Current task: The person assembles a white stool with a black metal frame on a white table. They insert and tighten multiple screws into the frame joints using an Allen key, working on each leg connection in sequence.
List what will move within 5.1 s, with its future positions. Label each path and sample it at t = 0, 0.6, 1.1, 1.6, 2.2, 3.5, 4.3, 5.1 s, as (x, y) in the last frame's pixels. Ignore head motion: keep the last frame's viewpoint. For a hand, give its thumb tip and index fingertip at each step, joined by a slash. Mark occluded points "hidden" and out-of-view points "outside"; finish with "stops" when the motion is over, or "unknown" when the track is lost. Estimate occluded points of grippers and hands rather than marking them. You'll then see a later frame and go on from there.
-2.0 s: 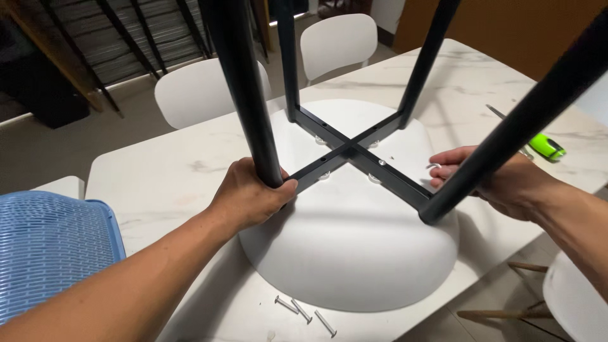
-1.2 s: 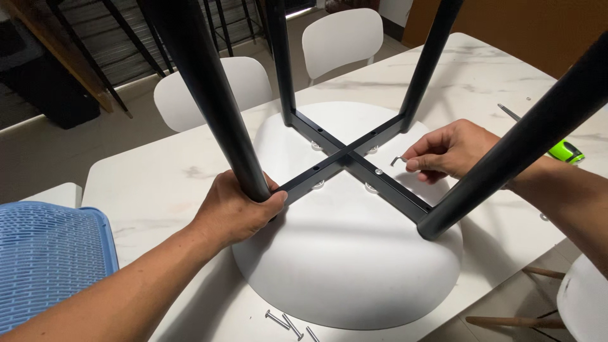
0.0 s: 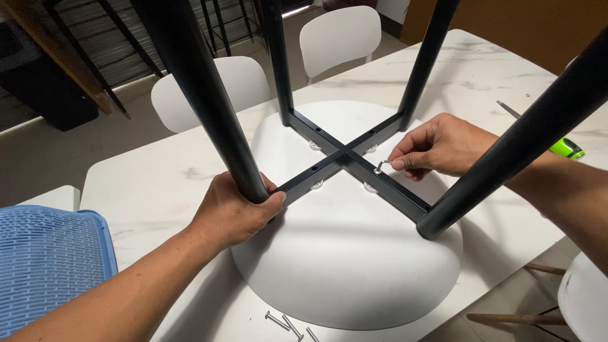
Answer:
small silver Allen key: (385, 162) (385, 162) (384, 164) (383, 166) (387, 165) (382, 159) (383, 153) (369, 153)
right hand: (392, 162)/(396, 168) (390, 163)/(392, 160) (390, 172)/(396, 173) (387, 174)/(396, 178) (396, 177)/(390, 169) (401, 161)/(379, 158) (391, 142)/(394, 153) (355, 147)/(365, 152)

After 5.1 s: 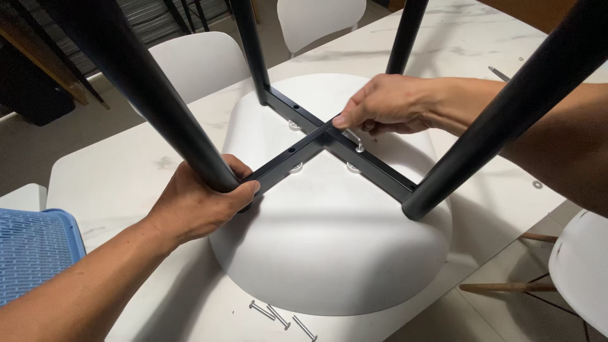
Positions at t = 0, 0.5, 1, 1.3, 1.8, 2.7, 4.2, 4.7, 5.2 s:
small silver Allen key: (352, 134) (359, 139) (365, 144) (366, 139) (354, 136) (367, 151) hidden (365, 140) (363, 140)
right hand: (337, 127)/(348, 132) (342, 169)/(352, 167) (375, 154)/(380, 152) (381, 134)/(380, 137) (350, 129)/(349, 128) (357, 163)/(358, 160) (351, 161)/(345, 167) (384, 141)/(380, 142) (373, 129)/(366, 132)

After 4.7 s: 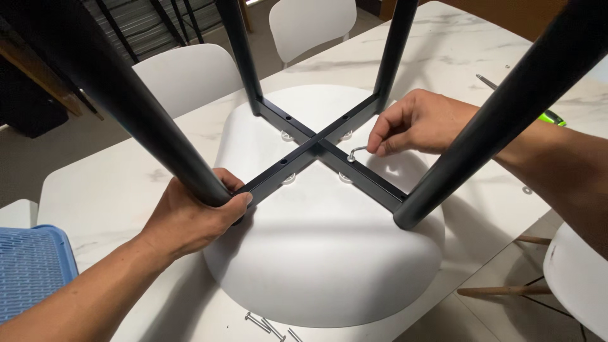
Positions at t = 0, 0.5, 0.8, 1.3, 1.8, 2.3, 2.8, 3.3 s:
right hand: (378, 149)/(373, 150) (367, 137)/(360, 140) (341, 136)/(340, 139) (340, 175)/(339, 175) (373, 152)/(373, 151) (351, 133)/(352, 133) (333, 166)/(332, 166) (368, 164)/(364, 164)

